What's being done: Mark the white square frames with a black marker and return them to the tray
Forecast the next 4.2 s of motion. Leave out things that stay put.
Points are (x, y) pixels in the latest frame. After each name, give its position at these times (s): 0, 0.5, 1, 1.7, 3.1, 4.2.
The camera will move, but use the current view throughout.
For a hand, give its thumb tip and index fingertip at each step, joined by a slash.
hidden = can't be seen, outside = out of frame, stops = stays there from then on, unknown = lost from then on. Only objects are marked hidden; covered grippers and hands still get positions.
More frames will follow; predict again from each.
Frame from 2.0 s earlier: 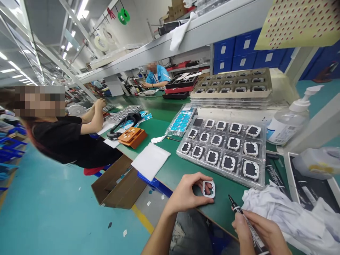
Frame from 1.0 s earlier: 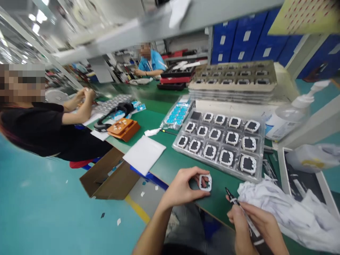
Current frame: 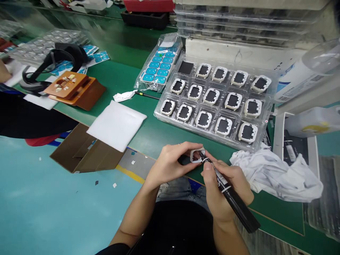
black marker: (228, 191) (222, 193) (222, 193) (229, 195) (229, 194) (238, 188)
white square frame: (197, 156) (197, 156) (197, 156) (196, 156) (199, 156) (171, 107)
left hand: (202, 161)/(203, 148) (200, 161)/(203, 148) (201, 162)/(204, 150) (204, 167)/(203, 150) (201, 161)/(205, 149) (189, 122)/(178, 85)
right hand: (204, 164)/(208, 166) (204, 162)/(204, 165) (204, 163)/(205, 166) (206, 164)/(209, 168) (208, 163)/(209, 166) (225, 167)/(225, 168)

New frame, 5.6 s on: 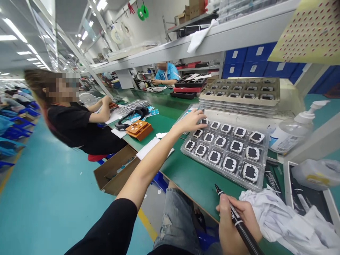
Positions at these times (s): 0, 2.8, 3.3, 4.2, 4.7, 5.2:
white square frame: (215, 125) (210, 181) (210, 181) (208, 186) stops
left hand: (206, 126)/(206, 119) (217, 199)/(220, 174) (216, 199)/(219, 174) (214, 195)/(213, 181) stops

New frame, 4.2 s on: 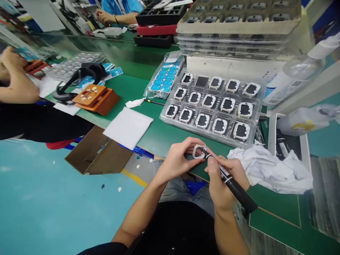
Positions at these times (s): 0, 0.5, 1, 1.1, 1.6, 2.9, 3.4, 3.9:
left hand: (206, 159)/(204, 146) (203, 157)/(204, 146) (204, 157)/(204, 145) (204, 157)/(204, 145) (205, 158)/(204, 146) (204, 158)/(204, 147) (208, 161)/(205, 148) (213, 166)/(203, 147)

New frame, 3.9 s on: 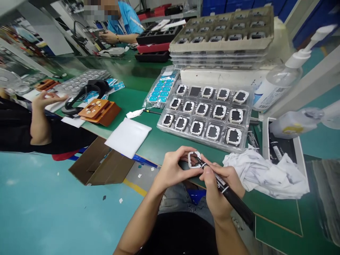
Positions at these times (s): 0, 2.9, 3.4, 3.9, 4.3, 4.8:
white square frame: (194, 159) (193, 92) stops
white square frame: (208, 92) (212, 156) (208, 157) (202, 160) stops
left hand: (207, 173)/(198, 154) (219, 168)/(217, 151) (216, 175)/(214, 149) (207, 169)/(206, 154) (205, 168)/(206, 154) (205, 166)/(207, 154)

